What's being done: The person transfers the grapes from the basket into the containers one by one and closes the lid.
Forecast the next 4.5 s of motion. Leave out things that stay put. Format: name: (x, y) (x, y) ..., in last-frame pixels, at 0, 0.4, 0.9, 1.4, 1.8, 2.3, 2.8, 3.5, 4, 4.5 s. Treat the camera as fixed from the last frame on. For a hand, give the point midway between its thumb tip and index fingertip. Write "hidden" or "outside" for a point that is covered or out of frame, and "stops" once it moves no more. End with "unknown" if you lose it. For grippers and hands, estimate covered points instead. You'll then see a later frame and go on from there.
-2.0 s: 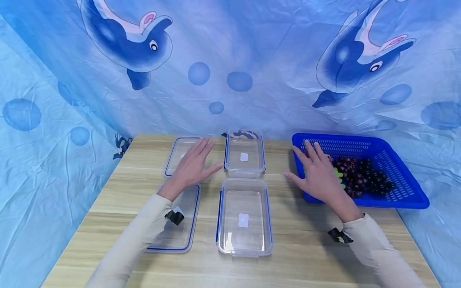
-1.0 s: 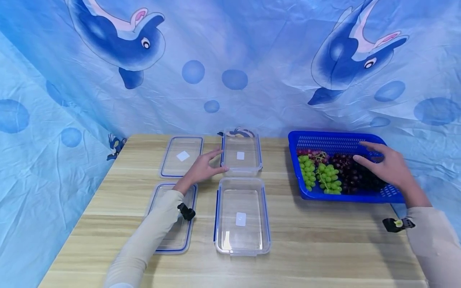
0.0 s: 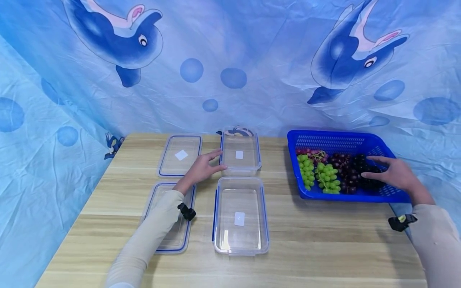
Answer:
bunch of black grapes: (369, 174) (369, 173) (369, 174) (372, 171) (375, 165) (374, 154) (348, 141) (297, 131) (264, 131) (244, 133)
right hand: (364, 166) (364, 170) (365, 170) (370, 169) (377, 162) (381, 149) (354, 134) (297, 123) (263, 121) (242, 125)

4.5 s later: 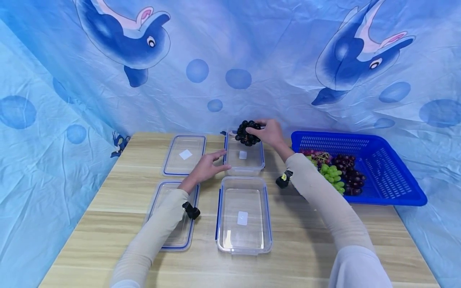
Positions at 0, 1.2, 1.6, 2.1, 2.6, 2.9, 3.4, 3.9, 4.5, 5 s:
bunch of black grapes: (249, 133) (238, 151) (237, 151) (238, 151) (238, 150) (239, 146) (237, 150) stops
right hand: (246, 125) (232, 148) (231, 153) (233, 150) (233, 147) (236, 143) (232, 150) (236, 146) (250, 134) (301, 131)

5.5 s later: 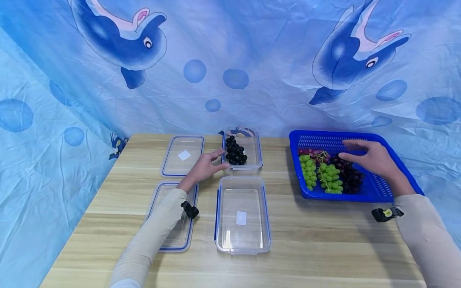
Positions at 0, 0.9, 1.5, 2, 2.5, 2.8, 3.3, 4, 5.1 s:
bunch of dark red grapes: (349, 174) (349, 174) (347, 172) (347, 172) (347, 171) (349, 171) (352, 163) (330, 142) (257, 132)
right hand: (341, 149) (350, 171) (348, 173) (350, 171) (352, 169) (355, 167) (359, 159) (337, 138) (257, 127)

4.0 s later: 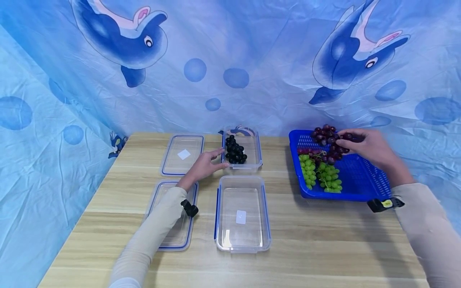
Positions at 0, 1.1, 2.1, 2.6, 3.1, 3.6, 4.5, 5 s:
bunch of dark red grapes: (331, 142) (258, 131) (247, 145) (249, 145) stops
left hand: (222, 157) (222, 157) (222, 157) (222, 157) (220, 155) (187, 140) (163, 146) (161, 150)
right hand: (336, 138) (257, 126) (244, 142) (246, 143) (245, 140) (222, 137) (197, 150) (196, 152)

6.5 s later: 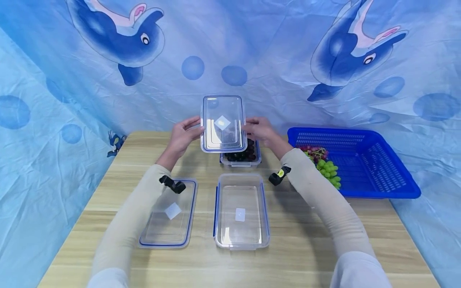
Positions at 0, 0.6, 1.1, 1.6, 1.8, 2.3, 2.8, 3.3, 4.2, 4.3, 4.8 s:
small clear lid with blue seal: (223, 124) (238, 120) (241, 108) (241, 119) (240, 122) (240, 129) (240, 132) (240, 139) stops
left hand: (197, 122) (214, 120) (216, 112) (216, 118) (214, 119) (216, 125) (217, 129) (219, 136) (220, 140) stops
right hand: (239, 124) (254, 121) (257, 114) (258, 115) (259, 117) (259, 122) (255, 127) (251, 135) stops

